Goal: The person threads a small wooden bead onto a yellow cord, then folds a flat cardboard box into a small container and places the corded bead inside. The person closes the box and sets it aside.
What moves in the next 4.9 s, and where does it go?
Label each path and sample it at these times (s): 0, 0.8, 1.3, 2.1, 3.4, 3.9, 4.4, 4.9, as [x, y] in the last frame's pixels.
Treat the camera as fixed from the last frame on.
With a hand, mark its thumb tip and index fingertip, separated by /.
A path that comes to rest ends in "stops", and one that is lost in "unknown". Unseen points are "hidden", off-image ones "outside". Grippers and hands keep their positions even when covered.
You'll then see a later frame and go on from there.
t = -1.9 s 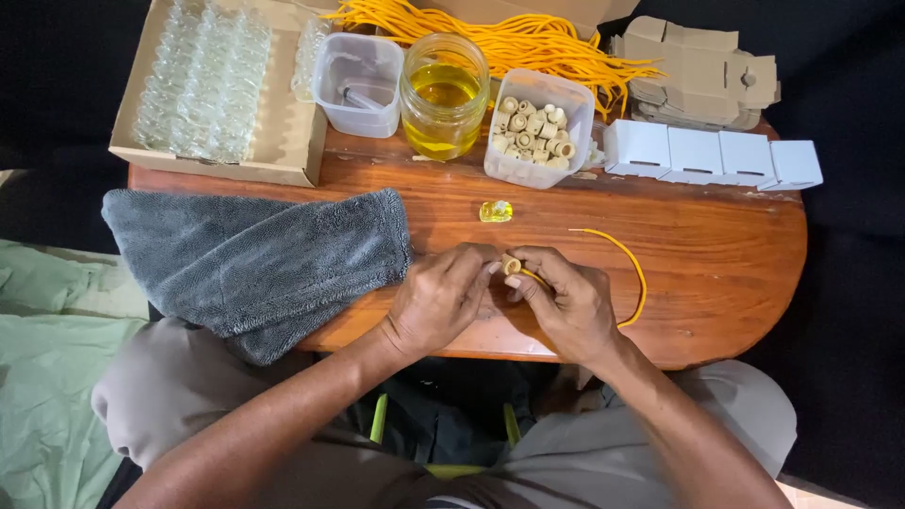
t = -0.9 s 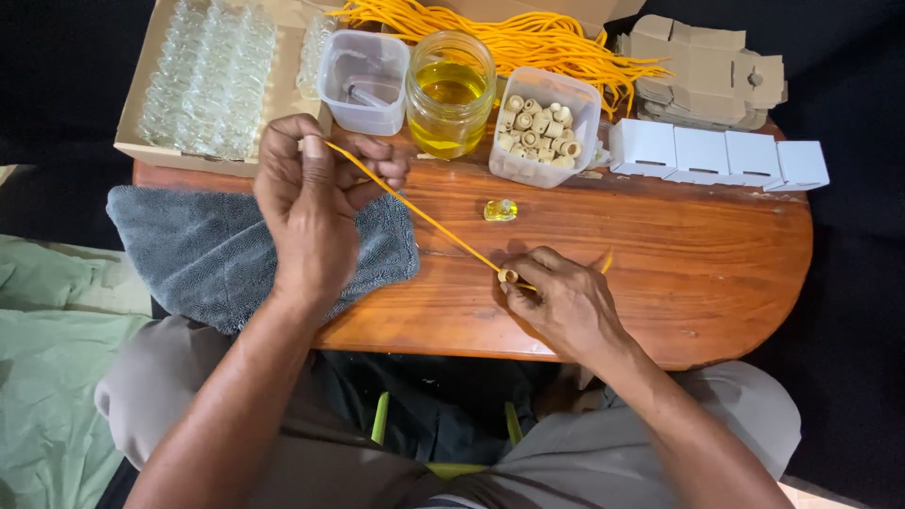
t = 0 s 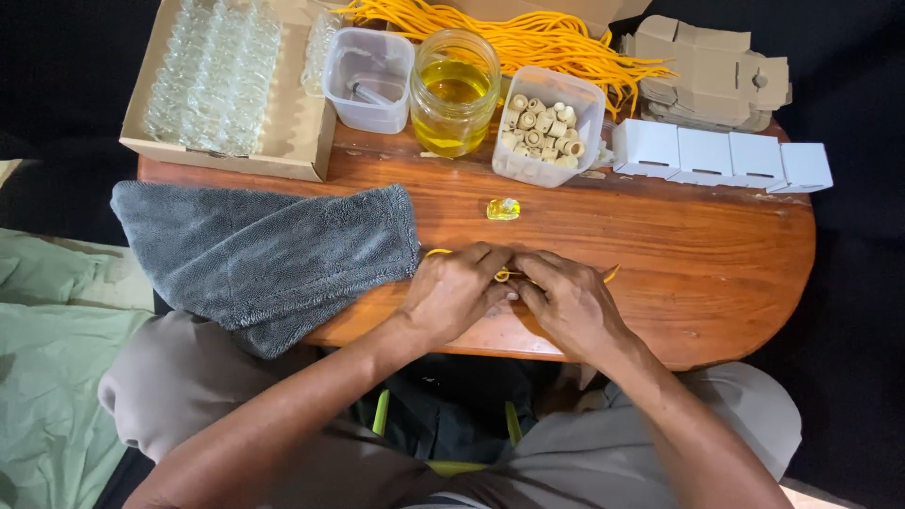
yellow cord: [502, 276] [552, 273] [539, 284] [484, 291] [602, 242] [528, 270] [477, 345] [477, 328]
wooden bottle cap: [502, 277] [484, 262] [487, 254] hidden hidden [438, 311] hidden hidden
left hand: [505, 293]/[507, 260] [486, 274]/[483, 261] [469, 252]/[489, 241] [490, 257]/[499, 241] [507, 284]/[499, 301] [474, 291]/[463, 304] [524, 289]/[525, 278] [510, 272]/[515, 269]
right hand: [515, 288]/[513, 276] [582, 291]/[569, 271] [595, 279]/[572, 262] [506, 285]/[506, 263] [729, 220]/[706, 215] [601, 240]/[593, 246] [530, 275]/[533, 294] [536, 269]/[525, 255]

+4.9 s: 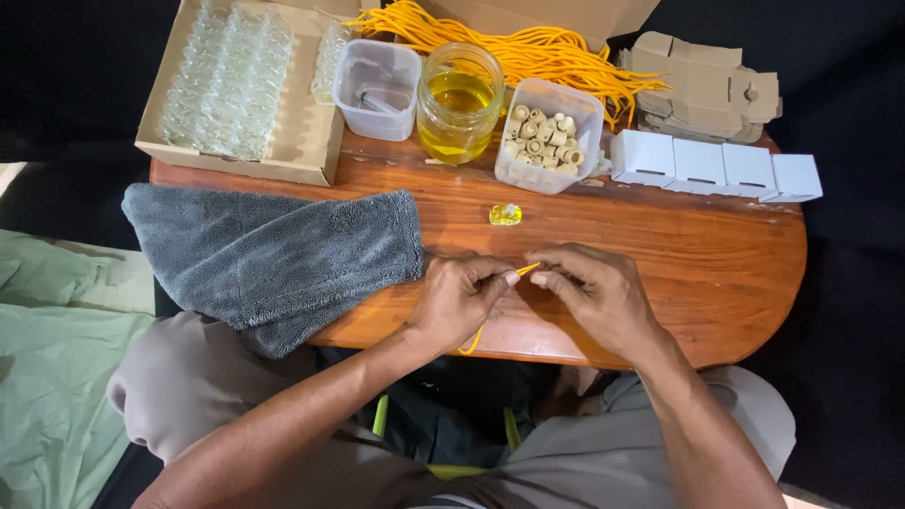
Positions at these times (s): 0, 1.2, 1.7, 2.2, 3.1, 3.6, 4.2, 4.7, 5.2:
yellow cord: [481, 328] [479, 331] [478, 339] [479, 338] [473, 345] [474, 346] [472, 348] [478, 341] [482, 324]
small wooden bead: hidden hidden hidden hidden hidden hidden hidden [570, 213] [548, 253]
right hand: [539, 271]/[528, 258] [603, 163]/[593, 155] [610, 153]/[600, 161] [638, 128]/[621, 118] [566, 107]/[576, 128] [569, 108]/[568, 125] [567, 111]/[567, 126] [581, 230]/[571, 220] [555, 259]/[549, 243]

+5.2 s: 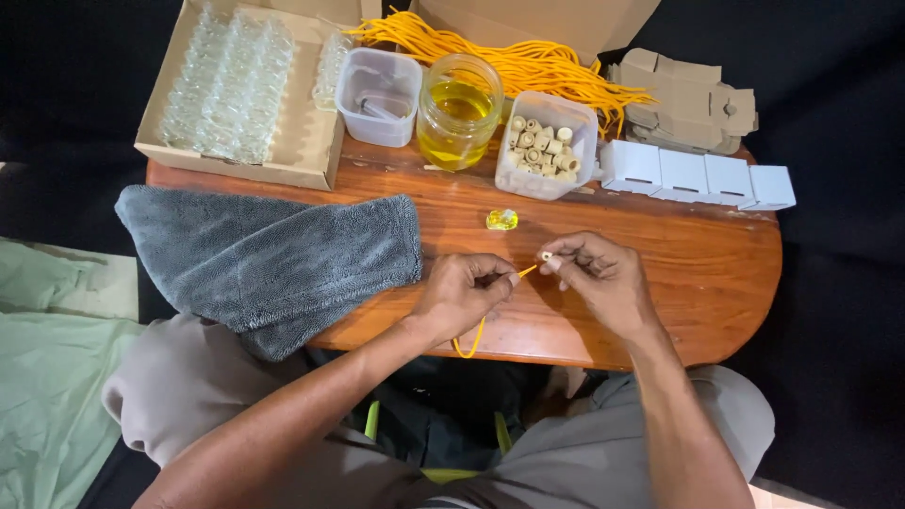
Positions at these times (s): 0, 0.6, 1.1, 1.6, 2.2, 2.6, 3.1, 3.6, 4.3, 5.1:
yellow cord: [481, 325] [480, 327] [480, 328] [480, 332] [477, 331] [480, 321] [593, 265] [601, 284] [558, 282] [558, 288]
small wooden bead: [546, 256] [533, 264] [532, 265] [529, 269] [517, 270] hidden hidden hidden [528, 269] [524, 271]
left hand: [512, 287]/[520, 281] [508, 283]/[515, 281] [508, 281]/[514, 281] [509, 281]/[514, 278] [513, 278]/[526, 273] [521, 275]/[526, 269] [516, 290]/[516, 284] [520, 300]/[516, 291] [523, 285]/[521, 265] [512, 276]/[518, 260]
right hand: [553, 262]/[546, 247] [539, 268]/[534, 257] [536, 270]/[533, 258] [530, 273]/[530, 262] [518, 272]/[524, 268] [527, 272]/[525, 280] [682, 232]/[667, 238] [701, 220]/[694, 229] [532, 272]/[526, 269] [522, 276]/[511, 277]

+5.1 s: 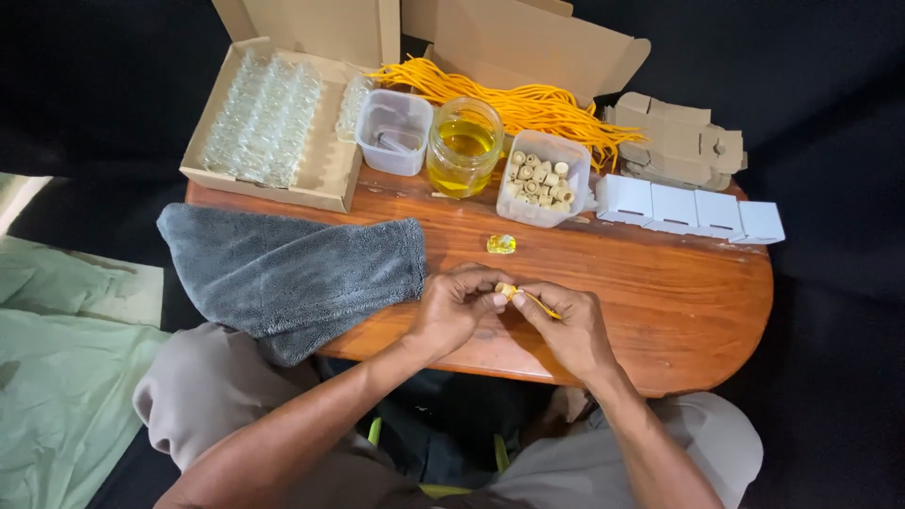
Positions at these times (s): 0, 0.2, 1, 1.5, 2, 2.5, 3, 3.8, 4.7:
yellow cord: [547, 308] [541, 303] [536, 306] [542, 303] [554, 307] [537, 302] [520, 297] [538, 301] [542, 312]
wooden bottle cap: [503, 290] [503, 289] [507, 295] [507, 295] [504, 288] [500, 287] [505, 285] [515, 283] [529, 276]
small glass bottle of yellow liquid: [501, 245] [501, 245] [501, 245] [501, 245] [501, 245] [501, 245] [501, 245] [501, 245] [500, 284]
left hand: [506, 296]/[512, 281] [502, 295]/[510, 276] [512, 300]/[513, 282] [513, 300]/[516, 283] [509, 290]/[510, 279] [514, 294]/[515, 279] [508, 283]/[511, 279] [499, 259]/[485, 228] [508, 294]/[510, 275]
right hand: [514, 296]/[504, 296] [514, 299]/[504, 297] [522, 302]/[525, 304] [532, 303]/[526, 298] [533, 300]/[524, 295] [518, 304]/[515, 306] [522, 304]/[520, 300] [520, 301]/[519, 283] [527, 284]/[522, 263]

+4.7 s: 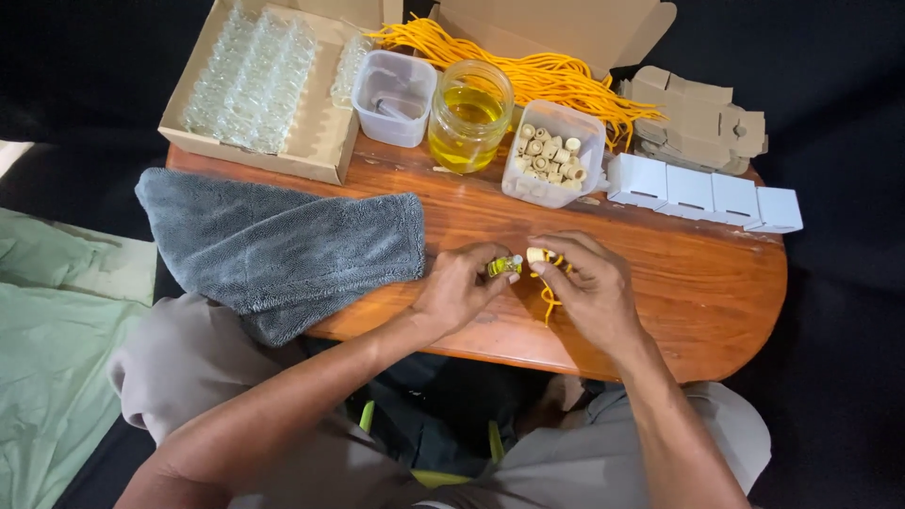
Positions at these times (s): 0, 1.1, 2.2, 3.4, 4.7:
yellow cord: [549, 296] hidden [518, 303] [551, 237] [594, 255]
wooden bottle cap: [536, 256] [518, 262] [519, 264] [517, 255] [510, 266]
right hand: [533, 264]/[528, 242] [524, 271]/[526, 268] [507, 282]/[516, 265] [534, 265]/[524, 243] [511, 273]/[531, 274]

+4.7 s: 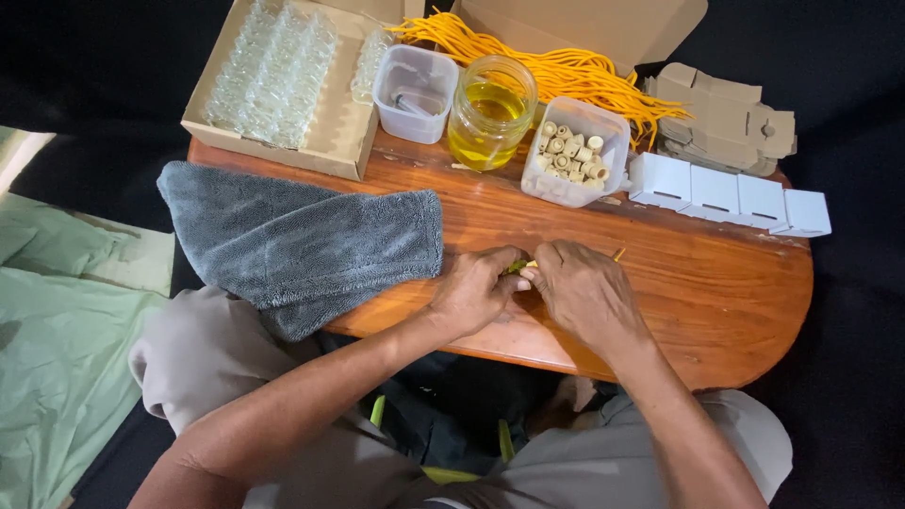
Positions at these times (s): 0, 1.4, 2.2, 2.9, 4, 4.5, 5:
yellow cord: [617, 256] [602, 233] [568, 257] [549, 245] [590, 247] stops
wooden bottle cap: [529, 264] [533, 251] hidden hidden [532, 216] stops
small wooden bead: hidden [557, 254] [537, 248] hidden [543, 213] stops
small glass bottle of yellow liquid: [515, 267] [517, 255] hidden hidden [524, 220] stops
left hand: [529, 278]/[524, 269] [535, 263]/[528, 239] [546, 253]/[554, 232] [538, 248]/[548, 231] [522, 236]/[520, 187] [506, 253]/[512, 200] [509, 254]/[513, 202]
right hand: [530, 272]/[551, 274] [547, 264]/[539, 239] [550, 255]/[547, 244] [563, 250]/[556, 247] [783, 150]/[777, 131] [760, 126]/[809, 149] [763, 128]/[793, 138]

